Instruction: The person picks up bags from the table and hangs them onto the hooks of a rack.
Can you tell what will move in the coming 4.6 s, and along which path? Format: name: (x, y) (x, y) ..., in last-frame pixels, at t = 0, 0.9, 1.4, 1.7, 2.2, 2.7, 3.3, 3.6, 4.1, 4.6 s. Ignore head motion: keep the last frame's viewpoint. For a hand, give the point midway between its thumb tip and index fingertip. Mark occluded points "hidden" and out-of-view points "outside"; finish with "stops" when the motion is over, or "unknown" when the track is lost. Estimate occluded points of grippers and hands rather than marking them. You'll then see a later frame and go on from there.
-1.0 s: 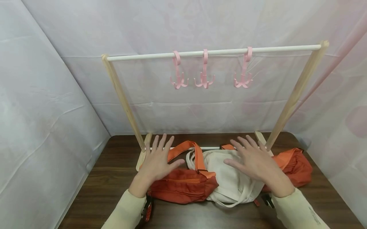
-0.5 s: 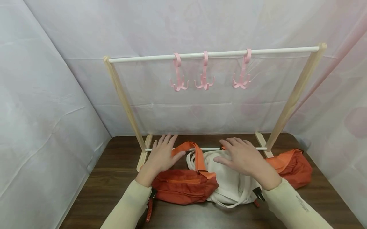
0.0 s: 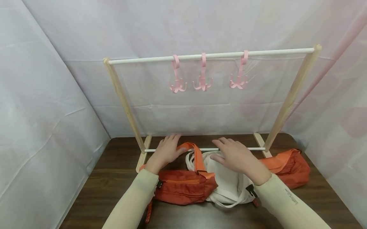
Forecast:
left hand: (183, 142) (186, 146) (186, 148) (184, 146) (181, 142) (179, 138) (175, 136) (171, 135) (169, 130) (172, 131)
right hand: (211, 150) (202, 146) (200, 145) (197, 143) (191, 139) (185, 136) (180, 133) (178, 132) (177, 128) (179, 125)

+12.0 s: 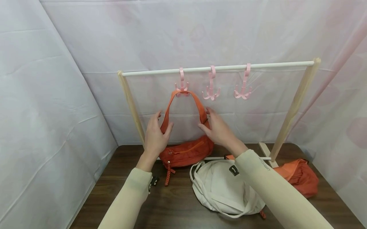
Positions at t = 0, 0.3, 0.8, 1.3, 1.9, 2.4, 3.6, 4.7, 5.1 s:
left hand: (166, 117) (164, 120) (163, 125) (166, 133) (183, 148) (197, 168) (203, 189) (199, 179) (200, 173)
right hand: (202, 116) (203, 118) (207, 122) (212, 133) (221, 152) (226, 180) (234, 214) (244, 188) (247, 163)

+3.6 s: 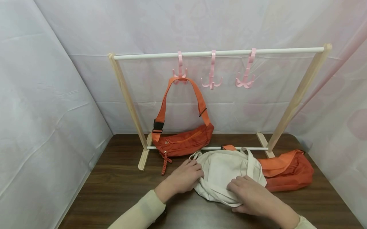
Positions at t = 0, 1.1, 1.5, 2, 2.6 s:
left hand: (200, 180) (196, 171) (197, 165) (208, 157) (211, 137)
right hand: (230, 204) (242, 180) (246, 155) (241, 133) (235, 122)

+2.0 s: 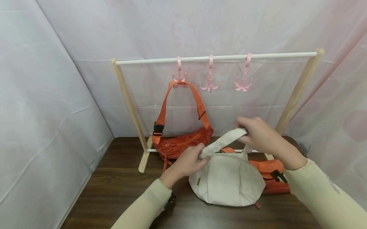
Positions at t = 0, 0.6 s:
left hand: (207, 158) (210, 139)
right hand: (239, 135) (232, 124)

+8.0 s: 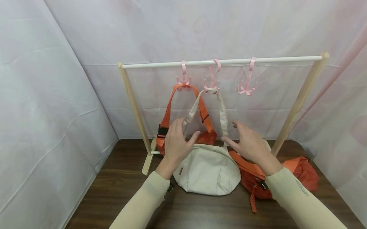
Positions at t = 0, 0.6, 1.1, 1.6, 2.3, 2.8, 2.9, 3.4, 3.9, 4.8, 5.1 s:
orange waist bag: (276, 179) (276, 179) (276, 179) (276, 179) (276, 179) (276, 179) (276, 179) (275, 179) (277, 181) (285, 191) (286, 193)
left hand: (192, 126) (196, 135) (200, 145) (204, 153) (209, 163) (212, 167) (213, 168) (220, 172) (231, 175) (255, 160) (268, 157)
right hand: (228, 131) (234, 138) (241, 148) (251, 158) (269, 170) (273, 176) (272, 177) (271, 170) (276, 159) (281, 151) (281, 151)

